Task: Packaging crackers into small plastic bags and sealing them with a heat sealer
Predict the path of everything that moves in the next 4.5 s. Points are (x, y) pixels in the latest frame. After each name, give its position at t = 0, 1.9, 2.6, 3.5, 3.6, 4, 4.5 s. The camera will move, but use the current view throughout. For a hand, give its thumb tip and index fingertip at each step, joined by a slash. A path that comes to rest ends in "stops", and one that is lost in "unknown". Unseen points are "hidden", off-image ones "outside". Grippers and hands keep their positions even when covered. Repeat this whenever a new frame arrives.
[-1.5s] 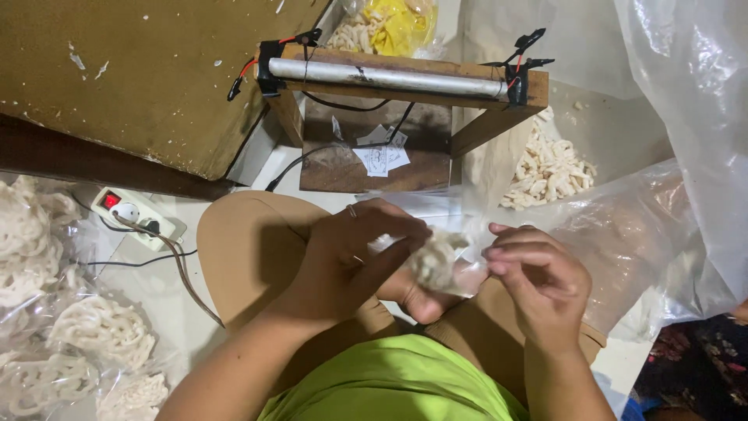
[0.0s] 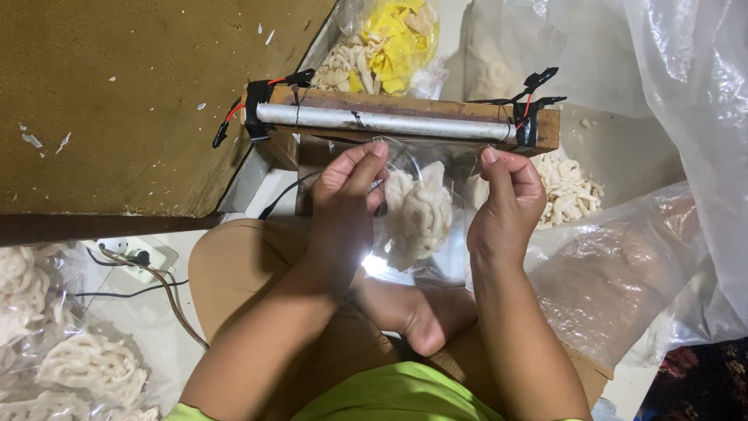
small clear bag of crackers: (421, 210) (94, 285) stops
small clear plastic bag: hidden hidden hidden (424, 275) (425, 274) (427, 274) (424, 259)
left hand: (383, 149)/(386, 151) (389, 241)/(392, 209) (403, 260)/(404, 266) (397, 242)/(410, 235) (398, 247)/(409, 242) (399, 248)/(411, 246) (412, 252)/(423, 248)
right hand: (486, 152)/(489, 159) (563, 410)/(592, 394) (518, 395)/(519, 382) (582, 134)/(594, 130) (582, 123)/(593, 125) (531, 114)/(528, 131) (557, 198)/(569, 188)

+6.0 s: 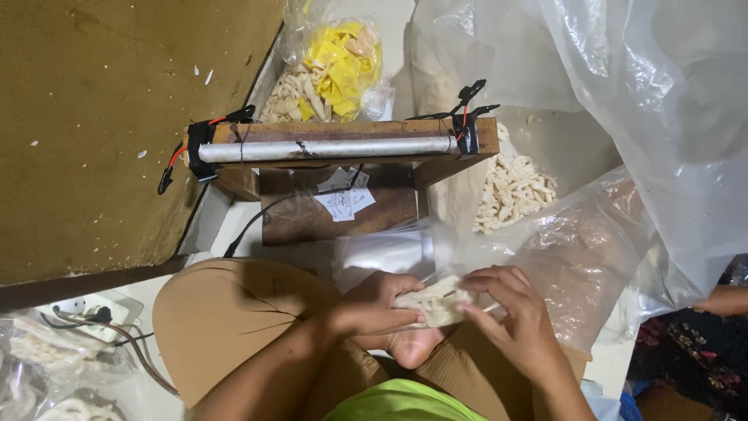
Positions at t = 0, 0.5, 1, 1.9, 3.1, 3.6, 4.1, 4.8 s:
small clear plastic bag: (435, 302) (435, 290) (434, 279) (434, 312) (426, 272) (425, 261) (438, 269) (427, 267)
round white lattice cracker: (437, 302) (435, 290) (433, 279) (425, 318) (422, 276) (422, 263) hidden hidden
white lattice cracker: hidden hidden (519, 170) (452, 303) hidden hidden hidden hidden
handful of broken cracker pieces: hidden hidden hidden hidden (494, 196) (501, 208) (449, 267) (427, 264)
left hand: (419, 319)/(426, 298) (426, 314)/(418, 301) (424, 300)/(426, 287) (423, 322)/(432, 298) (422, 285)/(420, 254) (422, 284)/(419, 240) (421, 291)/(420, 244) (423, 297)/(418, 247)
right hand: (467, 306)/(465, 287) (557, 155)/(560, 138) (530, 174)/(529, 155) (468, 312)/(453, 284) (483, 221)/(485, 192) (508, 218)/(509, 184) (493, 285)/(493, 263) (523, 205)/(530, 178)

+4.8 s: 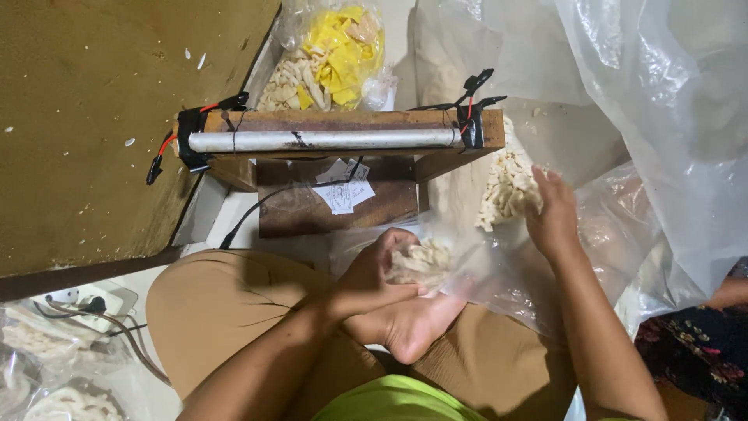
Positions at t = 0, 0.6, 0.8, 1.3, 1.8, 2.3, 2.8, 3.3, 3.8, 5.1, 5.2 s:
small clear plastic bag: (425, 262) (432, 259) (428, 271) (437, 295) (424, 307) (418, 315) (419, 313) (414, 311) (390, 342) (368, 304) (375, 306)
white cracker piece: (526, 196) (515, 228) (438, 256) (460, 290) hidden hidden hidden hidden hidden hidden hidden
left hand: (421, 292)/(417, 241) (426, 289)/(421, 246) (428, 306)/(426, 257) (428, 329)/(432, 277) (430, 345)/(433, 285) (428, 349)/(430, 294) (414, 353)/(408, 297) (380, 312)/(392, 305) (375, 339)/(386, 330) (390, 332)/(388, 274) (385, 331)/(390, 279)
right hand: (525, 200)/(533, 172) (506, 241)/(518, 211) (467, 285)/(453, 263) (485, 297)/(488, 296) (434, 330)/(438, 301) (451, 335)/(457, 334) (467, 341)/(468, 325) (462, 308)/(457, 302) (431, 329)/(423, 327) (387, 345)/(387, 335) (401, 364)/(399, 330)

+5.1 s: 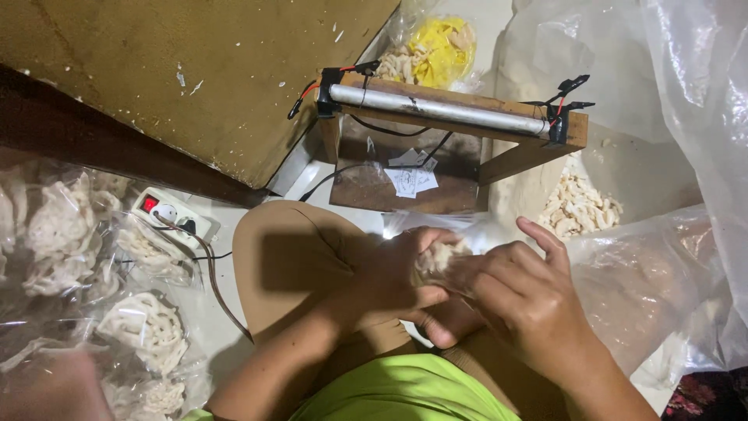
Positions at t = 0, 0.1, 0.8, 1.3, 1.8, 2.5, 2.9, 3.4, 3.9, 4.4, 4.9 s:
small clear plastic bag: (442, 260) (448, 262) (469, 261) (468, 252) (445, 233) (457, 191) (458, 190) (457, 188) (460, 191) (462, 253) hidden
left hand: (451, 295)/(457, 244) (446, 293)/(459, 248) (444, 290)/(453, 248) (427, 237)/(415, 232) (414, 213)/(410, 205) (428, 134)/(431, 137) (431, 133)/(431, 137) (430, 131)/(430, 132) (429, 136)/(430, 136) (448, 246)/(451, 240) (395, 229)/(388, 232)
right hand: (462, 288)/(465, 278) (471, 308)/(479, 274) (517, 274)/(522, 271) (537, 254)/(549, 251) (490, 235)/(490, 229) (521, 146)/(524, 152) (521, 145)/(526, 150) (522, 144)/(526, 148) (523, 149)/(526, 152) (499, 272)/(480, 271) (530, 289)/(527, 297)

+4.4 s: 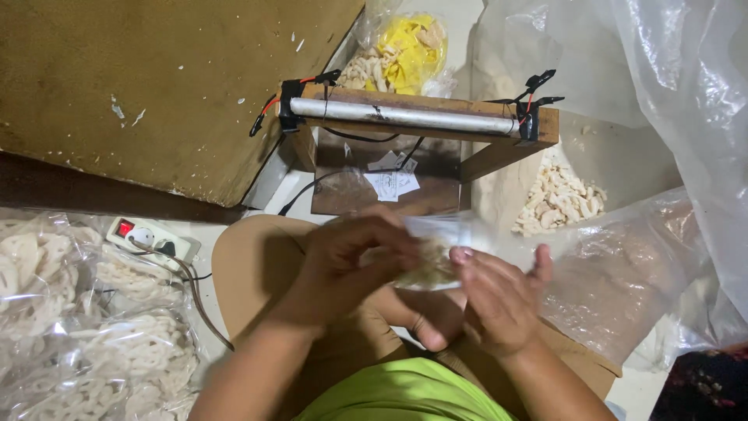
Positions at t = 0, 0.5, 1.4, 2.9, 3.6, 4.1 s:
small clear plastic bag: hidden hidden (438, 279) (460, 234) (476, 257) (475, 250)
round white lattice cracker: hidden hidden hidden (557, 149) (490, 278) (480, 262)
left hand: (411, 256)/(414, 250) (370, 235)/(363, 239) (402, 254)/(407, 254) (436, 229)/(446, 223) (453, 314)/(460, 227) (452, 267)/(466, 227)
right hand: (471, 276)/(453, 274) (507, 287)/(505, 296) (468, 307)/(472, 310) (558, 165)/(576, 140) (515, 315)/(526, 314) (500, 293)/(507, 286)

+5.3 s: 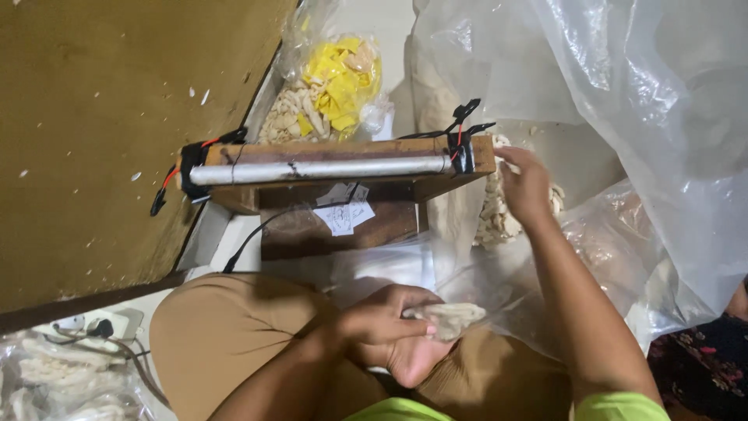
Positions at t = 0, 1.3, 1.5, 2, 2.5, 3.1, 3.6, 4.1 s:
small clear plastic bag: (446, 317) (439, 297) (443, 305) (446, 318) (449, 321) (463, 325) (459, 311) (449, 324)
round white lattice cracker: (446, 317) (439, 297) (441, 305) (443, 318) (441, 323) hidden hidden hidden
large white lattice cracker: (505, 158) (517, 177) (573, 226) (623, 286) (530, 304) (477, 327) (459, 311) (449, 325)
left hand: (432, 329)/(442, 307) (429, 309)/(437, 291) (429, 316)/(438, 290) (433, 327)/(442, 316) (434, 337)/(448, 315) (430, 341)/(438, 324) (450, 340)/(453, 303) (447, 369)/(432, 288)
right hand: (504, 161)/(494, 150) (522, 200)/(543, 173) (590, 254)/(615, 231) (575, 309)/(623, 264) (524, 341)/(556, 306) (513, 337)/(511, 313) (485, 322)/(490, 320) (508, 346)/(508, 335)

